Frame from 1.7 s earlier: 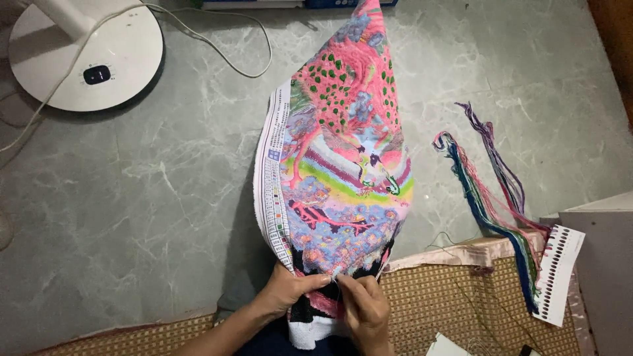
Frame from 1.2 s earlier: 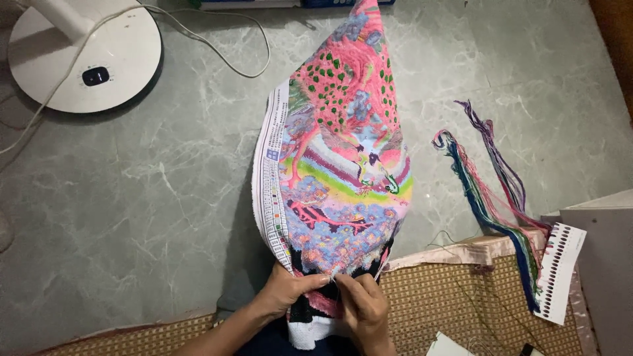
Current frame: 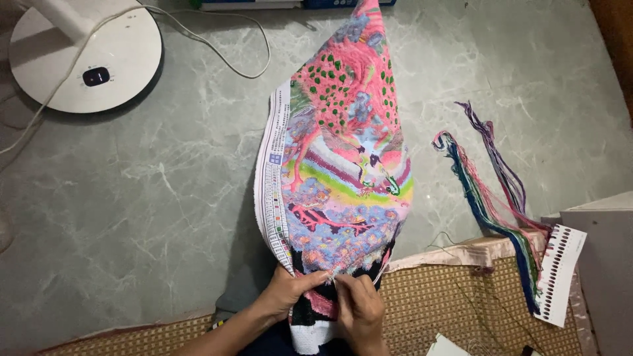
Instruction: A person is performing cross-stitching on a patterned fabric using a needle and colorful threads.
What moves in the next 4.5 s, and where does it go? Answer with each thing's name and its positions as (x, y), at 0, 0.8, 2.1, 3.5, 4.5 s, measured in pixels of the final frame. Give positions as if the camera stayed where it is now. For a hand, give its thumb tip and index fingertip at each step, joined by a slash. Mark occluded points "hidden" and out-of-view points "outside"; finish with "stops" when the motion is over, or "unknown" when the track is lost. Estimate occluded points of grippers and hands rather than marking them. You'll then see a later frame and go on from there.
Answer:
left hand: (323, 277)/(325, 254) (323, 279)/(331, 272) (322, 282)/(325, 249) (320, 274)/(323, 273) (325, 277)/(328, 260)

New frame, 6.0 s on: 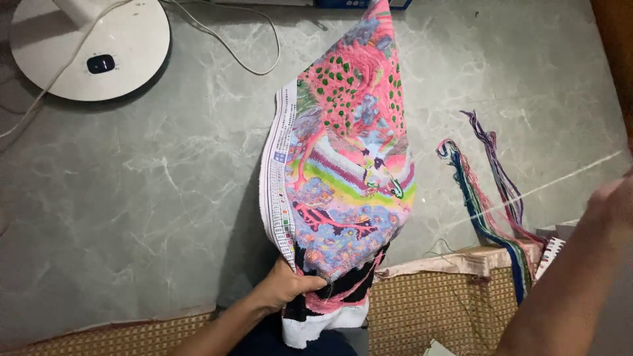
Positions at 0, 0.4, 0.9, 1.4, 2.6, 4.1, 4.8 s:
needle with white thread: (621, 154) (335, 276) (405, 203) (388, 238) (339, 269) (338, 275) (336, 276)
left hand: (319, 285)/(321, 243) (320, 286)/(323, 245) (322, 287)/(325, 243) (324, 286)/(328, 249) (327, 282)/(328, 254) (327, 279)/(328, 250) (326, 279)/(329, 247)
right hand: outside/(629, 136) (337, 276)/(341, 277) (405, 208)/(407, 212) (384, 252)/(388, 233) (341, 269)/(341, 273) (344, 286)/(341, 274) (345, 286)/(339, 274)

